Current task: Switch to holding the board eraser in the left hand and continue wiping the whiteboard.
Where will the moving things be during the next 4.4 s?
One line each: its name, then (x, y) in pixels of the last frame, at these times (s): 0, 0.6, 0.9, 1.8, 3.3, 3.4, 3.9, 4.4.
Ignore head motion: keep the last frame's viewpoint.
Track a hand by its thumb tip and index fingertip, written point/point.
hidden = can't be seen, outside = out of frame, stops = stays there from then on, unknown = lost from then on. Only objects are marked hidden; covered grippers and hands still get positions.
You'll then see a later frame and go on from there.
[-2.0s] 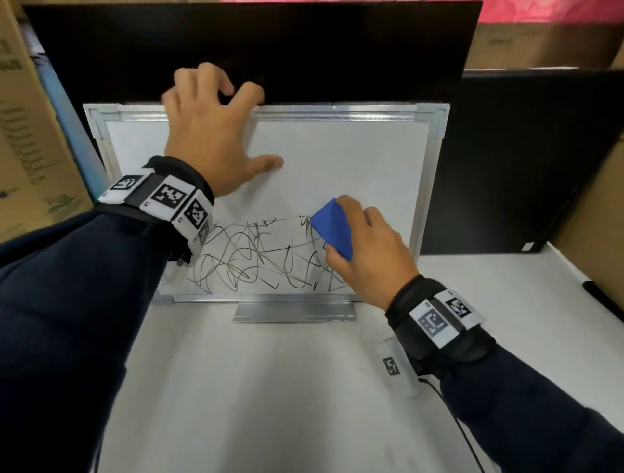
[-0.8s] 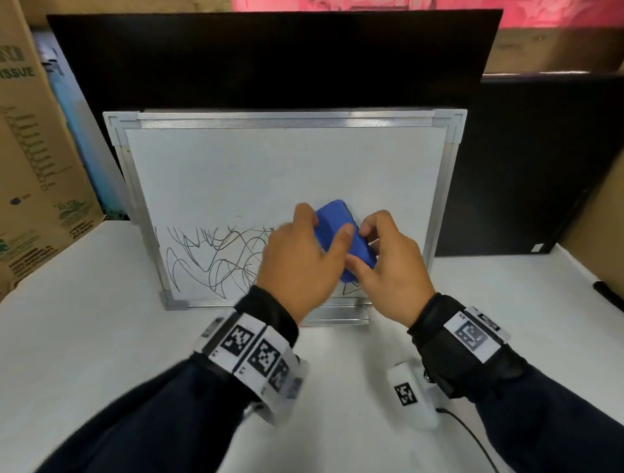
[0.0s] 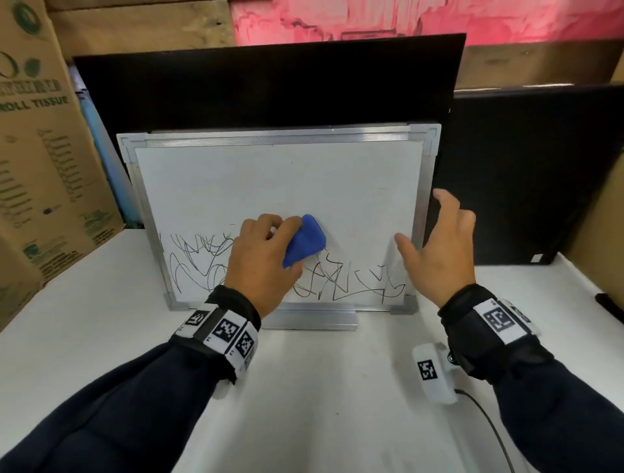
blue board eraser: (303, 241) (293, 234) (274, 235) (267, 247) (255, 248) (271, 259) (251, 249) (242, 254)
left hand: (296, 263)/(297, 228) (289, 259)/(299, 226) (281, 256)/(272, 216) (281, 258)/(260, 222) (270, 254)/(247, 221) (283, 271)/(267, 235) (265, 254)/(243, 221) (256, 264)/(239, 230)

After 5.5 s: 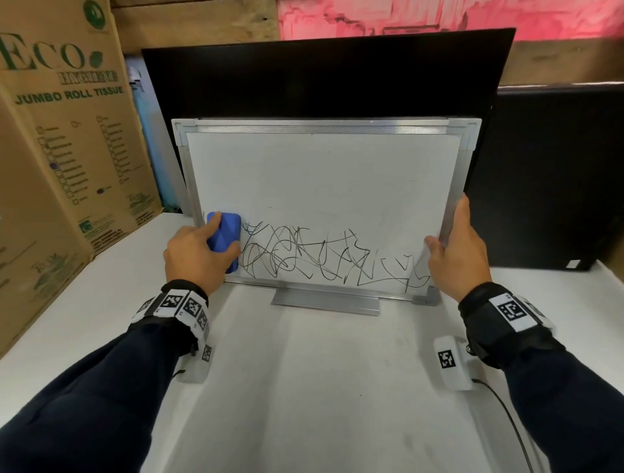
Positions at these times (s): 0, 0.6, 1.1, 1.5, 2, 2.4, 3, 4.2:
blue board eraser: (224, 240) (213, 242) (210, 242) (213, 251) (218, 244) (226, 245) (247, 259) (264, 247)
left hand: (238, 242)/(215, 214) (224, 245)/(206, 220) (222, 242)/(202, 219) (227, 249)/(206, 228) (231, 243)/(209, 222) (239, 241)/(218, 221) (260, 262)/(241, 238) (276, 249)/(256, 229)

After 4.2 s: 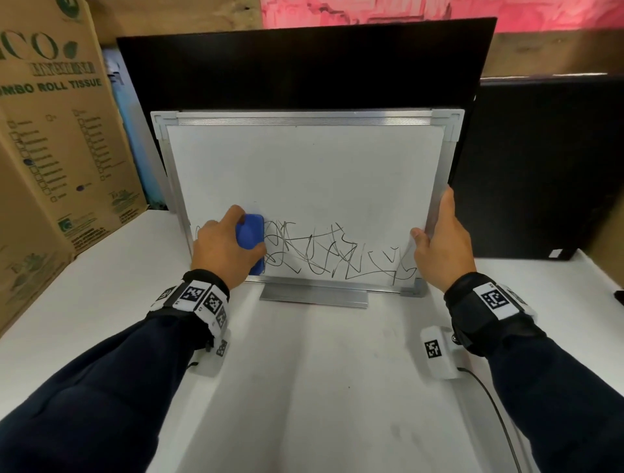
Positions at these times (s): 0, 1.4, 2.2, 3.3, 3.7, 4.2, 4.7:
blue board eraser: (251, 242) (277, 247) (289, 250) (318, 248) (336, 243) (343, 232) (362, 237)
left hand: (263, 244)/(243, 225) (289, 248)/(272, 218) (300, 250)/(284, 219) (331, 254)/(319, 223) (347, 245)/(334, 218) (355, 234)/(340, 212) (373, 239)/(359, 216)

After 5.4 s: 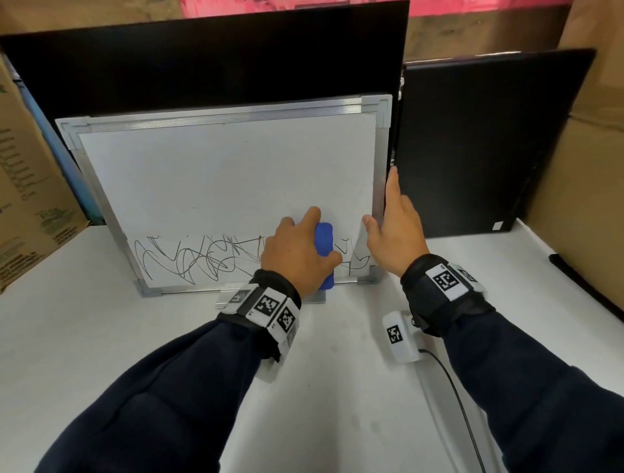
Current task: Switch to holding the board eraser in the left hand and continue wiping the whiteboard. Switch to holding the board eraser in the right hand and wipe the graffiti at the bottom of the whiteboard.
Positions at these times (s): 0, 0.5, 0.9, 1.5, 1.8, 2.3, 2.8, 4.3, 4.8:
blue board eraser: (324, 254) (323, 220) (342, 233) (348, 242) (352, 246) (347, 275) (357, 278) (332, 266) (323, 286)
left hand: (338, 251)/(318, 230) (326, 202)/(301, 194) (241, 211)/(250, 197) (106, 251)/(118, 239) (118, 260)/(134, 257) (126, 258)/(136, 254) stops
right hand: (368, 215)/(399, 166) (324, 266)/(336, 215) (352, 256)/(340, 207) (357, 262)/(345, 213) (347, 265)/(360, 227) (341, 286)/(351, 253) (347, 290)/(364, 258) (321, 277)/(335, 251) (311, 295)/(327, 271)

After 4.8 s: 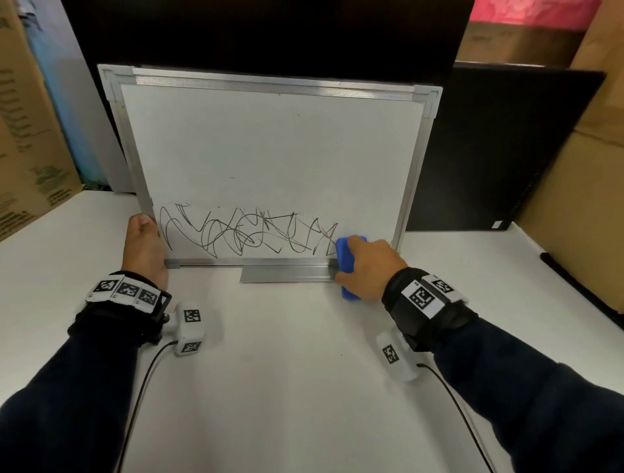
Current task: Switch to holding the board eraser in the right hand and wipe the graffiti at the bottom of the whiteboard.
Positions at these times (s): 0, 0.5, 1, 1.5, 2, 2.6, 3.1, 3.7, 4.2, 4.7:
blue board eraser: (349, 265) (334, 264) (323, 225) (315, 223) (300, 242) (283, 243) (266, 225) (267, 242) (257, 233) (245, 252)
right hand: (339, 272)/(352, 251) (324, 270)/(339, 258) (306, 234)/(328, 222) (298, 232)/(321, 226) (283, 248)/(303, 243) (265, 249)/(288, 242) (251, 236)/(274, 215) (255, 249)/(269, 211) (244, 241)/(253, 201) (232, 259)/(238, 219)

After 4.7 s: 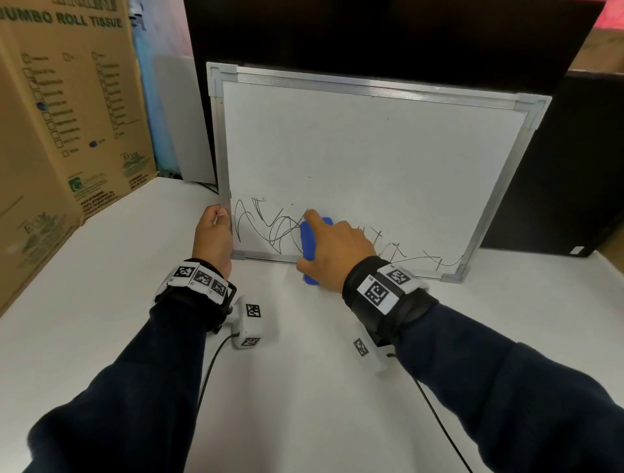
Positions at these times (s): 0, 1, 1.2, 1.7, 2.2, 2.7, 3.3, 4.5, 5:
blue board eraser: (312, 250) (294, 228) (290, 221) (285, 220) (276, 208) (251, 193) (252, 192) (252, 218) (258, 223)
right hand: (300, 255)/(308, 217) (291, 251)/(291, 213) (285, 244)/(290, 209) (296, 251)/(288, 213) (285, 230)/(277, 193) (262, 216)/(251, 175) (258, 217)/(253, 175) (262, 243)/(255, 200) (263, 239)/(244, 195)

